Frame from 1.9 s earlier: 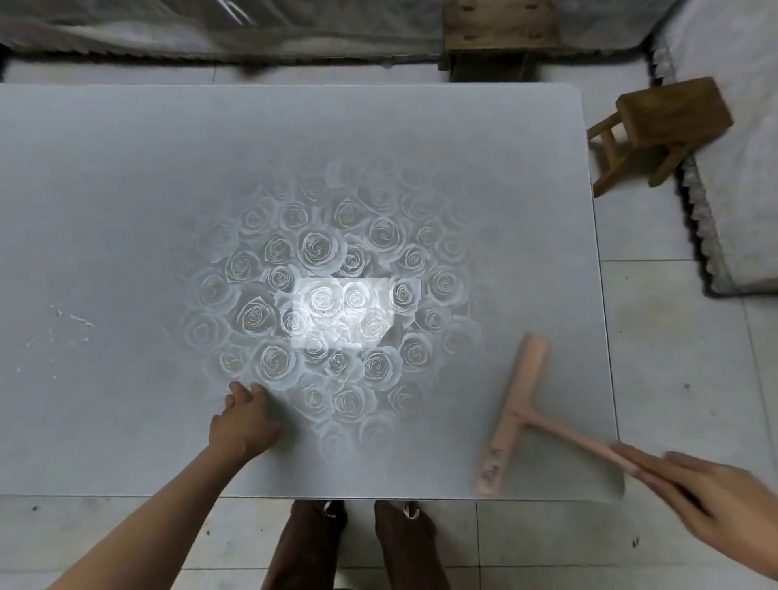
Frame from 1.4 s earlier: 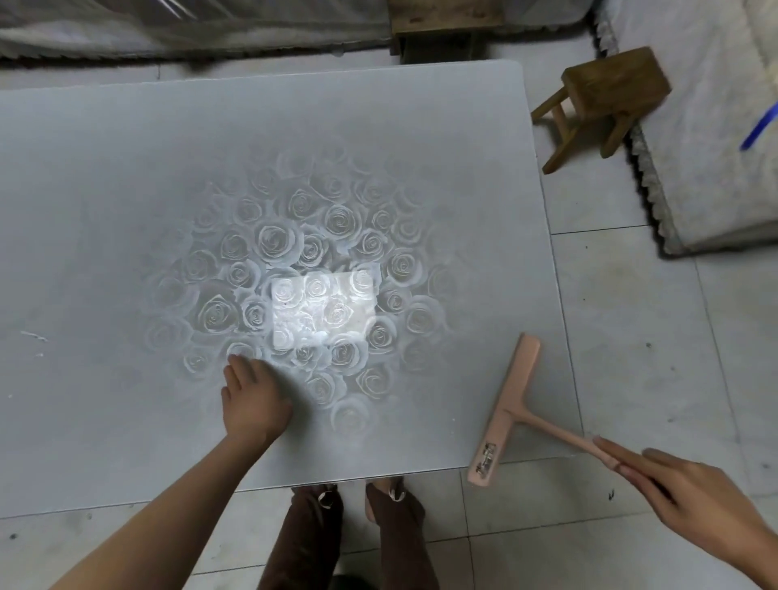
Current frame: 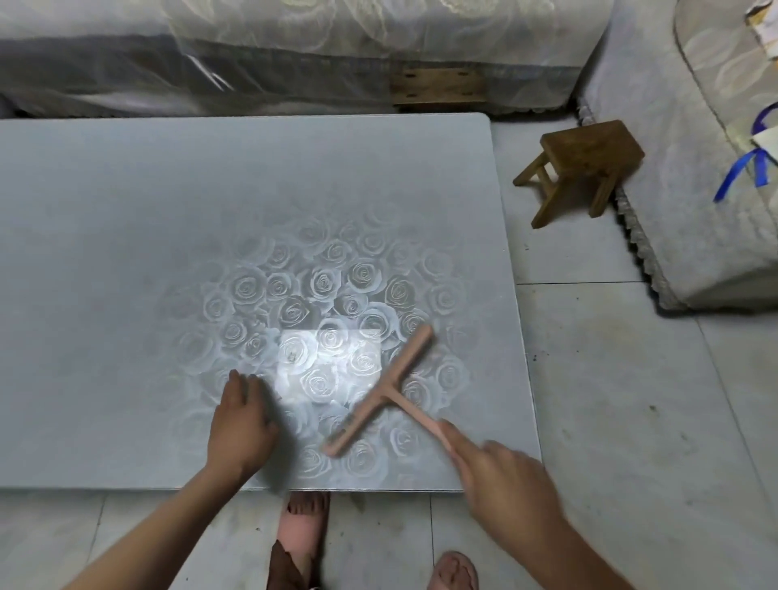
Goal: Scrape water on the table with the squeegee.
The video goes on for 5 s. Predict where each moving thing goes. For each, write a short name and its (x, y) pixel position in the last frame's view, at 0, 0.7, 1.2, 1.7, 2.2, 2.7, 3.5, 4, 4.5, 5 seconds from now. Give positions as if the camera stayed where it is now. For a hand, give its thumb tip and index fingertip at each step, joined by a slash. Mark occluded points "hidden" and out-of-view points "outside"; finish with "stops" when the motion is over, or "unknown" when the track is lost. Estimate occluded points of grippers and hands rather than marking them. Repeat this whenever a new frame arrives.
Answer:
pink squeegee: (397, 397) (415, 406) (320, 373) (211, 336) (62, 313) outside (109, 213) (123, 167) (112, 150) (239, 140)
left hand: (257, 421)/(255, 394) (222, 464)/(205, 431) (151, 465)/(152, 424) (61, 440)/(49, 420) outside outside (34, 340)/(13, 323) (83, 304)/(67, 296) (87, 311)/(74, 298) (136, 256)/(61, 245)
right hand: (453, 468)/(434, 423) (474, 453)/(461, 414) (373, 410)/(360, 382) (249, 356)/(242, 340) (88, 316)/(105, 307) (29, 311)/(31, 307) (143, 197)/(136, 199) (153, 151)/(133, 157) (153, 143)/(141, 143) (287, 117)/(267, 123)

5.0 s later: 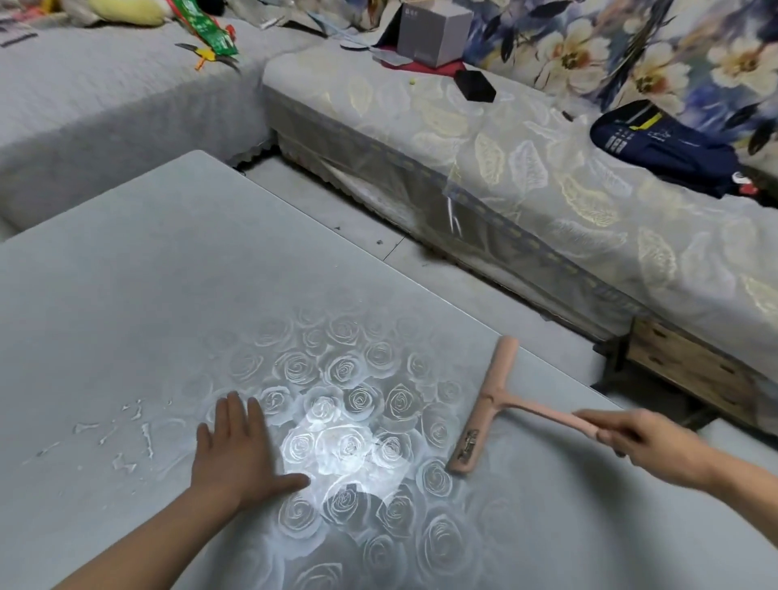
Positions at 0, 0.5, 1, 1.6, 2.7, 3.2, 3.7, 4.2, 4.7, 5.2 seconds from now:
pink squeegee: (511, 400) (455, 360) (381, 306) (309, 324) (237, 255) (189, 270) (127, 282) (32, 287) outside outside
left hand: (312, 468)/(247, 389) (325, 436)/(240, 374) (320, 436)/(245, 383) (240, 365)/(202, 351) (86, 320)/(53, 349) (40, 348)/(26, 304) outside outside outside outside
right hand: (598, 430)/(570, 425) (522, 356)/(506, 362) (415, 282)/(407, 287) (344, 270)/(349, 273) (250, 208)/(261, 211) (200, 220)/(213, 222) (139, 224)/(152, 227) (24, 237)/(40, 237) outside outside

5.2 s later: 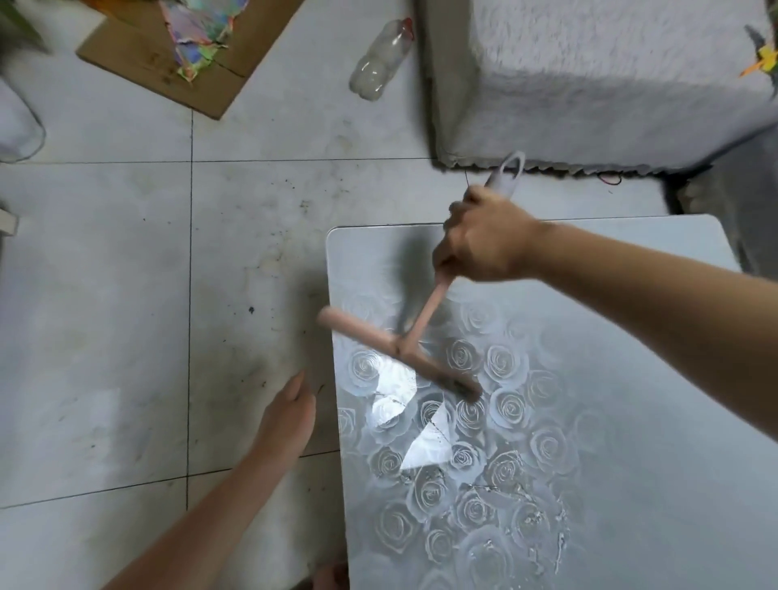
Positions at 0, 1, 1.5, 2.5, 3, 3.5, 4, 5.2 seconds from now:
pink squeegee: (412, 337) (542, 541) (535, 526) (403, 470) (419, 513) (468, 554) outside hidden
left hand: (303, 391)/(315, 368) (337, 510)/(314, 455) (325, 514)/(320, 473) (247, 475)/(249, 420) (267, 450)/(284, 401) (295, 480)/(315, 430) (332, 476)/(342, 438) outside
right hand: (435, 274)/(435, 270) (640, 553)/(641, 550) (611, 510)/(611, 500) (456, 550)/(414, 480) outside/(429, 488) outside/(465, 529) outside unknown

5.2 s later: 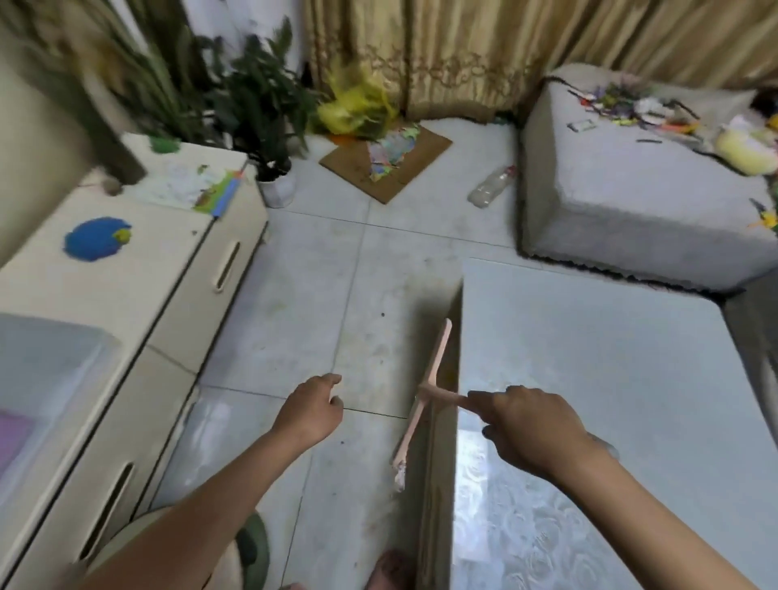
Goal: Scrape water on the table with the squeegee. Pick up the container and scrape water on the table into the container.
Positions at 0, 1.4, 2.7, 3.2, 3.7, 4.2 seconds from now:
pink squeegee: (440, 395) outside (495, 488) (571, 463) (531, 424) (502, 407)
pink rectangular tin container: (7, 440) outside (304, 438) (391, 403) (439, 384) (440, 379)
left hand: (326, 395)/(330, 371) outside (294, 502)/(297, 481) unknown
right hand: (474, 411)/(448, 392) outside (554, 556)/(537, 510) (627, 513)/(626, 508) (584, 457)/(570, 439) (546, 420)/(540, 417)

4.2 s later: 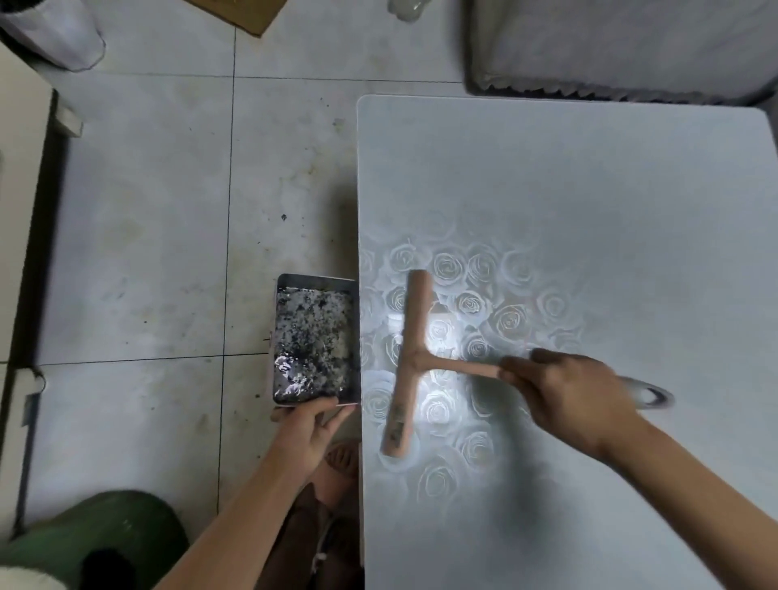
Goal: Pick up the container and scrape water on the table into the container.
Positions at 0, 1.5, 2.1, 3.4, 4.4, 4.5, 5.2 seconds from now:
pink squeegee: (435, 362) (462, 342) (385, 309) (396, 281) (411, 278) (452, 303) (370, 262)
left hand: (337, 403)/(333, 382) (340, 402)/(330, 384) (341, 404)/(335, 388) (339, 392)/(331, 365) (340, 391)/(333, 372) stops
right hand: (506, 380)/(498, 370) (542, 371)/(540, 371) (457, 330)/(465, 336) (491, 339)/(449, 290) (481, 314)/(446, 286) (516, 326)/(480, 303) (449, 344)/(420, 302)

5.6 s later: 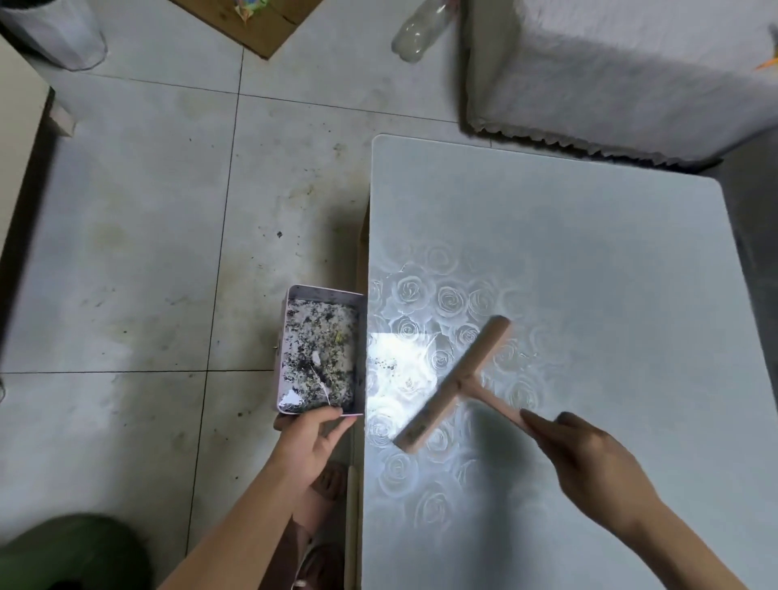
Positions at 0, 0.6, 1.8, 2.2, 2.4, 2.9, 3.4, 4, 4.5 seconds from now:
pink squeegee: (479, 392) (403, 336) (419, 330) (491, 395) (415, 346) (411, 289) (410, 231) (433, 193) (453, 197)
pink rectangular tin container: (322, 350) (322, 356) (321, 351) (321, 346) (322, 333) (324, 298) (324, 280) (328, 258) (326, 241)
right hand: (532, 433)/(506, 405) (449, 393)/(422, 348) (465, 391)/(450, 360) (521, 429)/(500, 397) (473, 373)/(453, 343) (465, 289)/(441, 274) (471, 254)/(453, 236) (474, 221)/(457, 206) (490, 210)/(476, 203)

